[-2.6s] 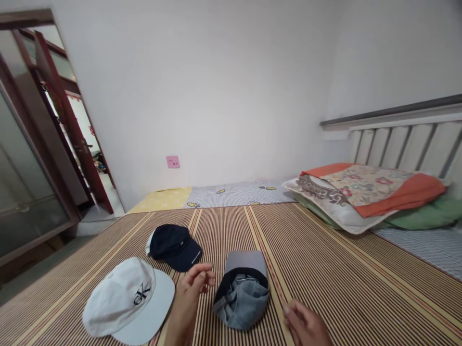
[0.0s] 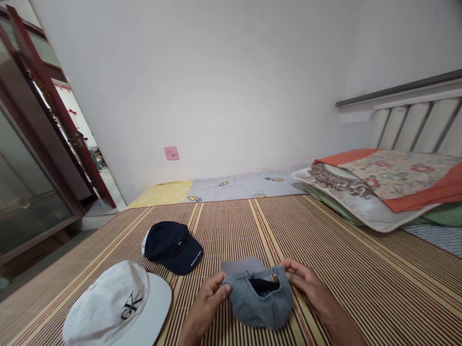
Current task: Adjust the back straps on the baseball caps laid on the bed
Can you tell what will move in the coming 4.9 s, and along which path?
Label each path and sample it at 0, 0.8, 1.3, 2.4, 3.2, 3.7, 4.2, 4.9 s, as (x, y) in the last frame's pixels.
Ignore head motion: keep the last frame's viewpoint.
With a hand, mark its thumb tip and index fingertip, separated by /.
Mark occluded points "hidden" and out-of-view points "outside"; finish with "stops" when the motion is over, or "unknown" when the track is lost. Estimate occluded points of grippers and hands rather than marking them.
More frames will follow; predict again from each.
gray baseball cap with white lettering: (258, 293) (264, 297) (260, 300) (267, 301) (264, 303) (264, 300) (264, 301) (265, 298)
left hand: (232, 283)/(233, 294) (223, 271)/(233, 272) (225, 272)/(234, 269) (226, 273)/(245, 273) (230, 276)/(237, 273) (226, 270)/(231, 270) (228, 269)/(234, 272) (238, 285)/(234, 293)
right hand: (283, 272)/(282, 276) (280, 262)/(265, 265) (280, 267)/(273, 264) (287, 259)/(270, 261) (277, 260)/(268, 258) (278, 263)/(272, 260) (279, 266)/(276, 267) (293, 266)/(295, 265)

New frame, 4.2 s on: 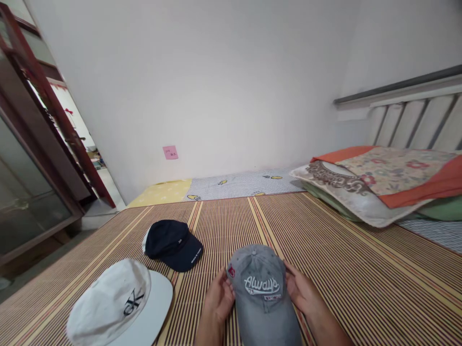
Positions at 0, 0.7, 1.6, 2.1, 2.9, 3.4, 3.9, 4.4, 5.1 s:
gray baseball cap with white lettering: (263, 295) (264, 292) (264, 292) (264, 292) (264, 293) (285, 288) (318, 281) (319, 285) (310, 257)
left hand: (228, 266)/(234, 267) (238, 280)/(234, 288) (221, 312)/(226, 302) (222, 319)/(216, 297) (223, 319)/(218, 297) (222, 316)/(216, 296) (224, 312)/(216, 294) (224, 311)/(217, 293) (221, 312)/(215, 294)
right hand: (277, 261)/(275, 262) (291, 261)/(293, 260) outside outside (272, 335)/(279, 340) (300, 331)/(304, 332) (333, 323)/(337, 322) (332, 327)/(344, 333) (318, 284)/(331, 288)

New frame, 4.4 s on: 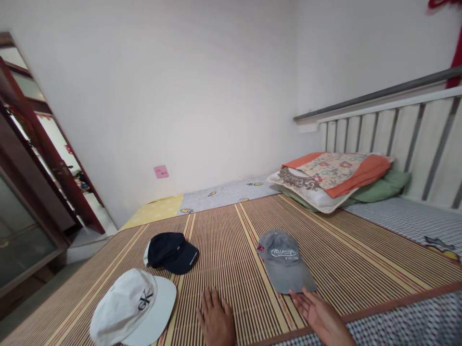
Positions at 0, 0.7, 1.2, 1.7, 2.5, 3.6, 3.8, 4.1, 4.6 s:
gray baseball cap with white lettering: (285, 260) (280, 243) (277, 228) (276, 223) (272, 218) stops
right hand: (295, 288)/(304, 291) (288, 263)/(296, 263) (284, 240)/(284, 241) (288, 232)/(286, 234) (284, 229)/(288, 232) (282, 234)/(284, 232) stops

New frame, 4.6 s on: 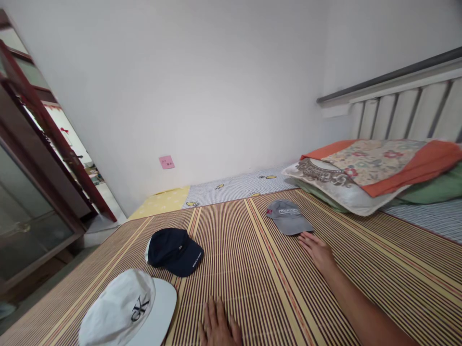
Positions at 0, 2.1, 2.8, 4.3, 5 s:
navy baseball cap: (175, 251) (175, 251) (175, 251) (187, 261) (218, 250)
left hand: (224, 313)/(218, 298) (218, 306)/(221, 299) (199, 274)/(198, 265) (205, 275)/(203, 273) (232, 267)/(232, 267)
right hand: (303, 237)/(304, 234) (233, 298)/(234, 304) (235, 298)/(236, 303) (238, 302)/(236, 306) (251, 268)/(246, 277)

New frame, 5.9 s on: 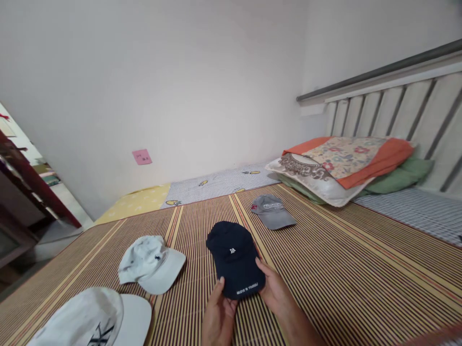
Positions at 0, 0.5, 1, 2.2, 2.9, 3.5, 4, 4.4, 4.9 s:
navy baseball cap: (235, 259) (234, 262) (227, 261) (234, 267) (237, 274) (237, 277) (238, 303) stops
left hand: (225, 277)/(226, 270) (224, 280)/(222, 267) (216, 285)/(211, 262) (215, 278)/(215, 267) (213, 281)/(208, 267) (204, 271)/(211, 271) (204, 270)/(213, 271) (215, 279)/(210, 278) (212, 287)/(209, 277)
right hand: (255, 256)/(248, 252) (253, 261)/(246, 256) (247, 268)/(244, 254) (245, 268)/(247, 252) (258, 257)/(249, 259) (258, 258)/(253, 252) (256, 256)/(250, 254) (251, 261)/(248, 257) (249, 266)/(248, 258)

